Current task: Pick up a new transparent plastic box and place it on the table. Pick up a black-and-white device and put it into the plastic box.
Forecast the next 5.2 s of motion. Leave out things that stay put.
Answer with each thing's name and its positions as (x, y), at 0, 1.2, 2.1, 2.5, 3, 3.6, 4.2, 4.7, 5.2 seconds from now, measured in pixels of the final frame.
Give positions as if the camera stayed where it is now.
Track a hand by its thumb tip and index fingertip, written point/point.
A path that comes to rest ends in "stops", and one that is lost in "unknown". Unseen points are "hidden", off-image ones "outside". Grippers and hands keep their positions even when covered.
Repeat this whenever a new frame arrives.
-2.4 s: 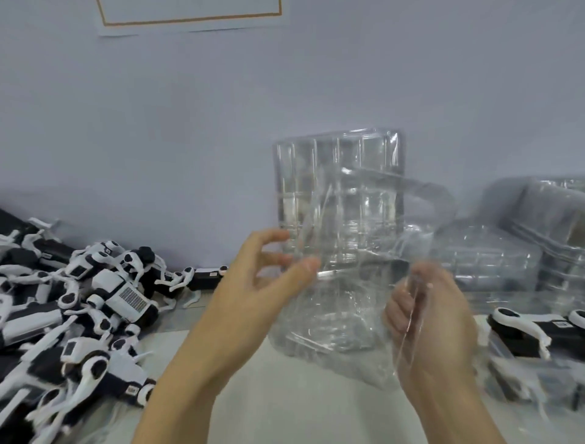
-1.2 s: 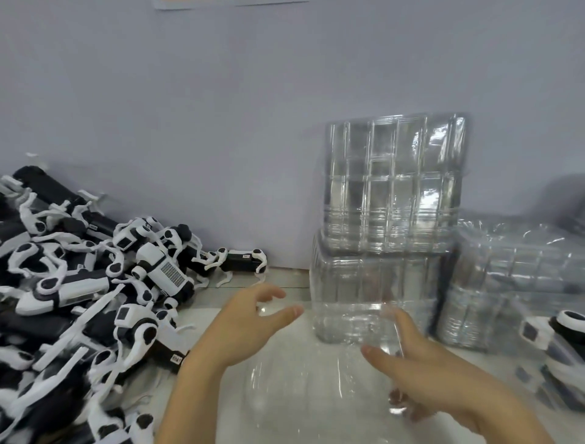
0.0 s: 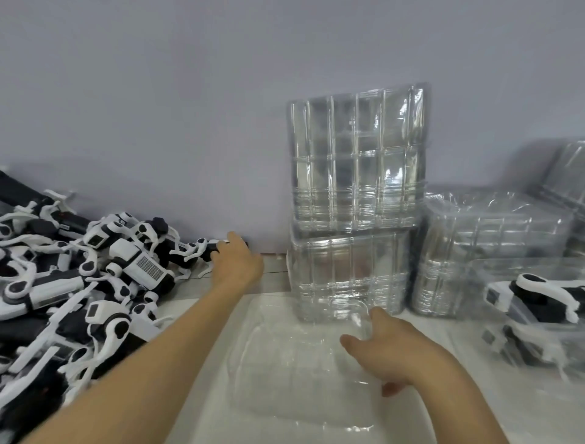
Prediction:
transparent plastic box: (306, 371) (308, 362) stops
black-and-white robot dog device: (218, 249) (219, 228) (309, 255) (291, 268) (320, 277) (301, 314) (305, 322) stops
left hand: (252, 254)/(240, 248) (176, 247)/(203, 255) (223, 229)/(224, 215) (251, 250)/(263, 237) (249, 292)/(259, 276) (264, 311)/(280, 300) (274, 299)/(282, 300) stops
right hand: (340, 329)/(363, 312) (333, 273)/(329, 288) (320, 265)/(309, 254) (290, 294)/(288, 267) (319, 293)/(318, 272) (300, 326)/(317, 326) (301, 331)/(299, 313) (307, 333)/(311, 329) (308, 335)/(308, 320)

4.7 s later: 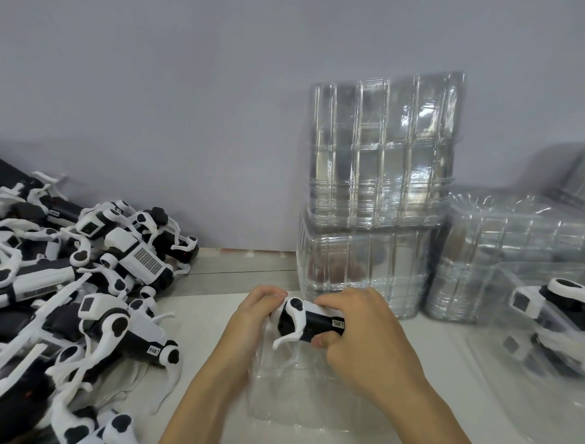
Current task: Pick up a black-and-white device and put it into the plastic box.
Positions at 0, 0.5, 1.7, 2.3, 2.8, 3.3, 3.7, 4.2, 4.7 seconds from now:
black-and-white robot dog device: (318, 321) (318, 323) (320, 332) (320, 333) (310, 331) (310, 332) (311, 333) (316, 334) (328, 334)
left hand: (283, 296)/(290, 301) (283, 297)/(289, 299) (275, 324)/(290, 299) (279, 326)/(292, 299) (281, 330)/(293, 300) (276, 331)/(293, 302) (282, 329)/(293, 300) (295, 312)/(294, 299) (292, 308)/(292, 295)
right hand: (320, 334)/(327, 330) (322, 337)/(322, 321) (319, 339)/(322, 316) (317, 336)/(319, 320) (271, 319)/(282, 305) (271, 332)/(286, 305) (289, 330)/(285, 316) (282, 337)/(287, 317) (358, 328)/(365, 317)

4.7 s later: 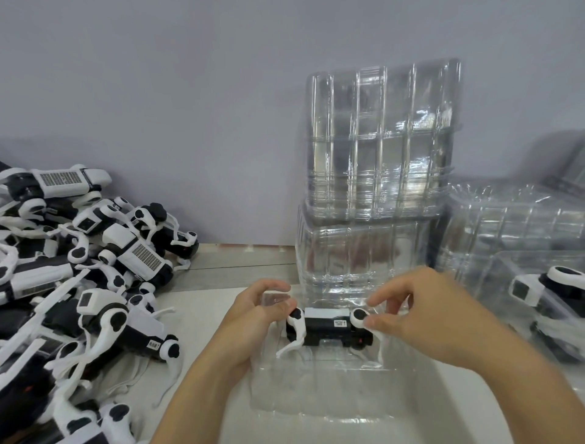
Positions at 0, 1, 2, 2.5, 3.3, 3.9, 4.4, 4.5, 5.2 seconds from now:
right hand: (357, 319)/(365, 308) (355, 324)/(356, 310) (346, 316)/(342, 300) (321, 309)/(318, 301) (290, 329)/(285, 295) (370, 335)/(365, 313) (357, 305)/(355, 303) (357, 301)/(340, 310) (351, 315)/(315, 327)

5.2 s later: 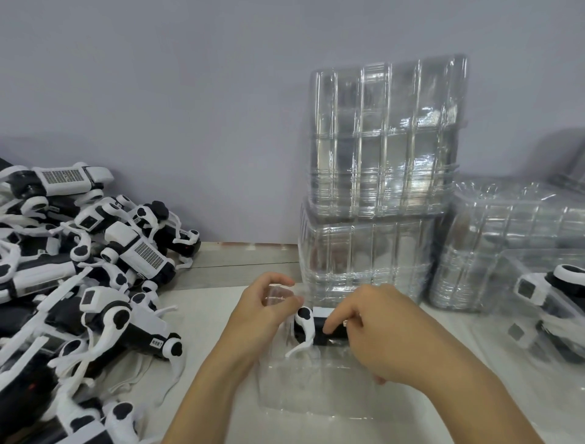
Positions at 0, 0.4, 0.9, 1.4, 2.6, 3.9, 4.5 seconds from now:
black-and-white robot dog device: (329, 327) (313, 324) (329, 328) (338, 330) (326, 328) (331, 328) (324, 328)
left hand: (304, 296)/(298, 284) (294, 291)/(300, 285) (288, 295)/(297, 290) stops
right hand: (355, 313)/(318, 325) (292, 311)/(299, 321) (331, 308)/(313, 301) (370, 327)/(367, 319) (323, 283)/(321, 346) (336, 268)/(335, 334) (318, 300)/(318, 345)

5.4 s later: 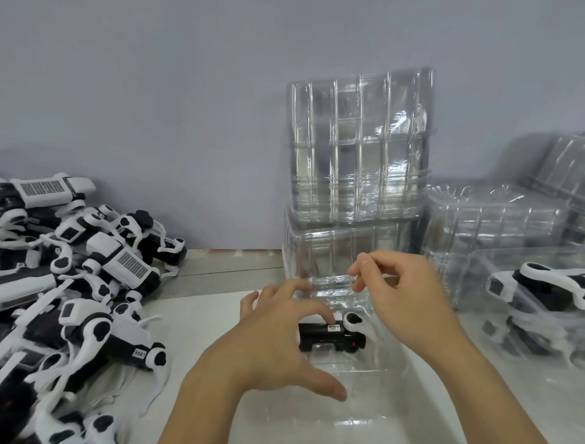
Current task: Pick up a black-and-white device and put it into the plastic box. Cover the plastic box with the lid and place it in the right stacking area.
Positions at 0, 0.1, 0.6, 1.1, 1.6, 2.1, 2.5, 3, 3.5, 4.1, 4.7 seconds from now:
transparent plastic box: (327, 357) (327, 357) (328, 357) (329, 350) (305, 308) (220, 230) (228, 223) (239, 227) (276, 255) (301, 265) (319, 276)
black-and-white robot dog device: (327, 335) (327, 335) (329, 335) (328, 335) (304, 291) (238, 221) (244, 216) (257, 222) (291, 241) (313, 251) (313, 262)
left hand: (355, 400)/(342, 319) (354, 400)/(344, 318) (342, 404)/(344, 309) (345, 387)/(341, 312) (296, 313)/(306, 273) (197, 219)/(232, 224) (190, 217)/(248, 221) (205, 220)/(260, 224) (258, 249)/(281, 237) (282, 258)/(302, 243) (308, 281)/(314, 242)
right hand: (361, 253)/(348, 276) (361, 252)/(348, 275) (361, 252)/(346, 275) (378, 240)/(361, 259) (425, 211)/(400, 223) (297, 257)/(287, 244) (271, 262)/(264, 236) (284, 267)/(276, 251) (319, 230)/(319, 205) (338, 224)/(335, 207) (412, 186)/(375, 195)

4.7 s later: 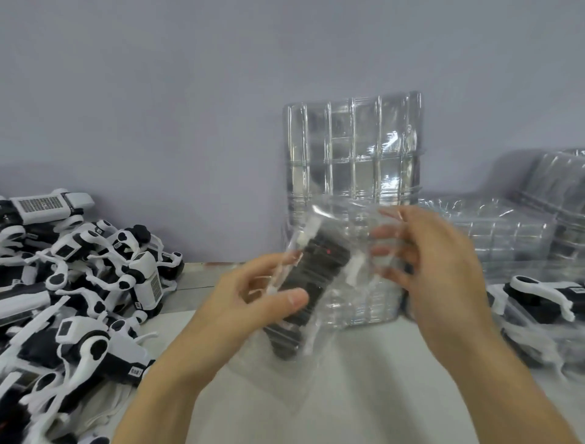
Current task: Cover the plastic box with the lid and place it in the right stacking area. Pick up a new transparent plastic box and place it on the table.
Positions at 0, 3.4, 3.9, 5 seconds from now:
transparent plastic box: (315, 293) (533, 261) stops
black-and-white robot dog device: (309, 279) (537, 252) stops
transparent plastic box: (354, 149) (374, 147) (359, 113) (219, 237)
left hand: (304, 300)/(310, 259) (453, 144)/(430, 85) (390, 134)/(362, 86) (266, 208)/(211, 227)
right hand: (403, 206)/(369, 213) (354, 300)/(343, 296) (353, 297)/(341, 294) (302, 274)/(296, 272)

